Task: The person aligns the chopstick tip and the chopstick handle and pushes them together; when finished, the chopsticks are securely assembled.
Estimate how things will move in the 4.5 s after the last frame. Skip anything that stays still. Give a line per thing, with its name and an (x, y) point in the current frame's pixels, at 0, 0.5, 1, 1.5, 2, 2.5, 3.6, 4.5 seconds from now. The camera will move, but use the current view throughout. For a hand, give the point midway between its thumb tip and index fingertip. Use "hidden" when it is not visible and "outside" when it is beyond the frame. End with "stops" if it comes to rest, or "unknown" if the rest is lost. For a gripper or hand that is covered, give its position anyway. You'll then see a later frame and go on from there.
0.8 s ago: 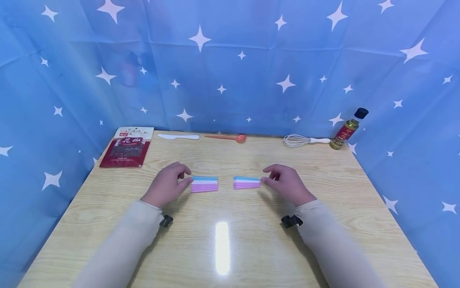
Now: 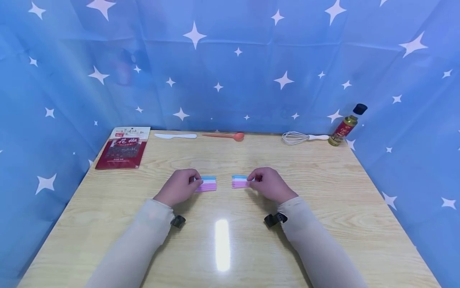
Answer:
pink chopstick handle: (203, 190) (204, 190) (204, 191) (204, 192) (209, 182) (212, 180) stops
pink chopstick tip: (244, 187) (242, 187) (242, 190) (243, 191) (238, 174) stops
left hand: (207, 183) (206, 187) (206, 191) (202, 195) (208, 186) (210, 184) (211, 182) (212, 179)
right hand: (253, 183) (254, 188) (256, 191) (257, 191) (249, 176) stops

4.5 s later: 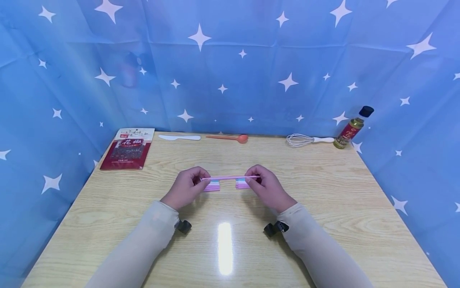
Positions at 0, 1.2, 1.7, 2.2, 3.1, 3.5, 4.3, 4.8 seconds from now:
pink chopstick handle: (214, 178) (190, 167) (183, 167) stops
pink chopstick tip: (241, 178) (212, 161) (202, 160) stops
pink chopstick handle: (208, 190) (208, 190) (208, 190) (208, 190) (207, 190) (207, 191) (213, 185) (215, 181)
pink chopstick tip: (245, 188) (245, 188) (245, 188) (245, 188) (245, 188) (245, 188) (243, 182) (239, 178)
left hand: (216, 180) (188, 169) (179, 170) (189, 174) (204, 191) (203, 194) (208, 187) (209, 185)
right hand: (252, 178) (258, 171) (259, 172) (260, 178) (259, 190) (259, 190) (257, 184) (253, 181)

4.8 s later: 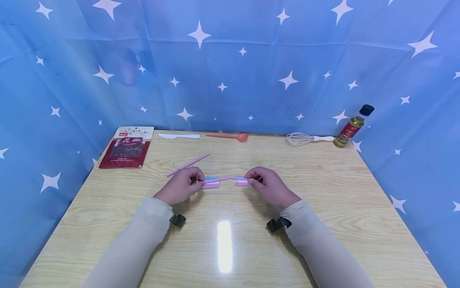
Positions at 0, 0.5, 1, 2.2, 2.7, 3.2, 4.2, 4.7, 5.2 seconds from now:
pink chopstick handle: (215, 181) (214, 179) (213, 176) (213, 177) (212, 175) (211, 176) (179, 159) (179, 165) (179, 165)
pink chopstick tip: (239, 178) (238, 177) (237, 176) (239, 177) (239, 174) (239, 175) (202, 150) (200, 156) (200, 156)
left hand: (209, 184) (209, 182) (208, 180) (211, 178) (210, 176) (209, 177) (175, 162) (173, 166) (182, 167)

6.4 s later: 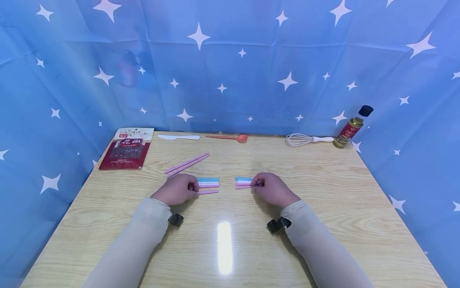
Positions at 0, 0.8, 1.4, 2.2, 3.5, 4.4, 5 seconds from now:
pink chopstick handle: (206, 193) (213, 183) (215, 181) (215, 182) (213, 176) (177, 160) (177, 162)
pink chopstick tip: (245, 188) (238, 182) (239, 181) (238, 181) (239, 177) (198, 154) (199, 155)
left hand: (203, 194) (209, 186) (210, 185) (211, 183) (210, 177) (170, 162) (170, 163)
right hand: (258, 188) (252, 184) (251, 183) (251, 181) (254, 178) (252, 176) unknown

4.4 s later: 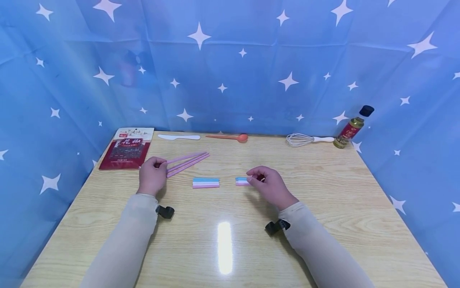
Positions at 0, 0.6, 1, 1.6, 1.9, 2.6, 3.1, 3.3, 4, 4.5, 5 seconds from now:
pink chopstick handle: (206, 186) (206, 186) (206, 186) (206, 186) (206, 186) (207, 188) (208, 189) (211, 185) (217, 184) stops
left hand: (170, 162) (170, 163) (173, 165) (192, 173) (204, 184) (203, 190) (203, 189) (206, 187) (211, 185) stops

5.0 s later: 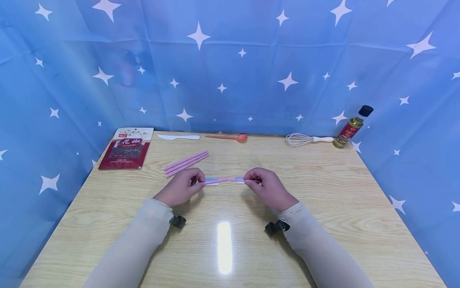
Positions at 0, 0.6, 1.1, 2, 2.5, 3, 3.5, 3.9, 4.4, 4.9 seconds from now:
pink chopstick handle: (216, 182) (216, 184) (215, 180) (213, 179) (188, 169) (182, 171) (186, 169) stops
pink chopstick tip: (238, 180) (238, 183) (240, 178) (238, 179) (209, 162) (202, 159) stops
left hand: (210, 184) (211, 186) (211, 182) (208, 180) (184, 170) (177, 176) (200, 181) (205, 186) stops

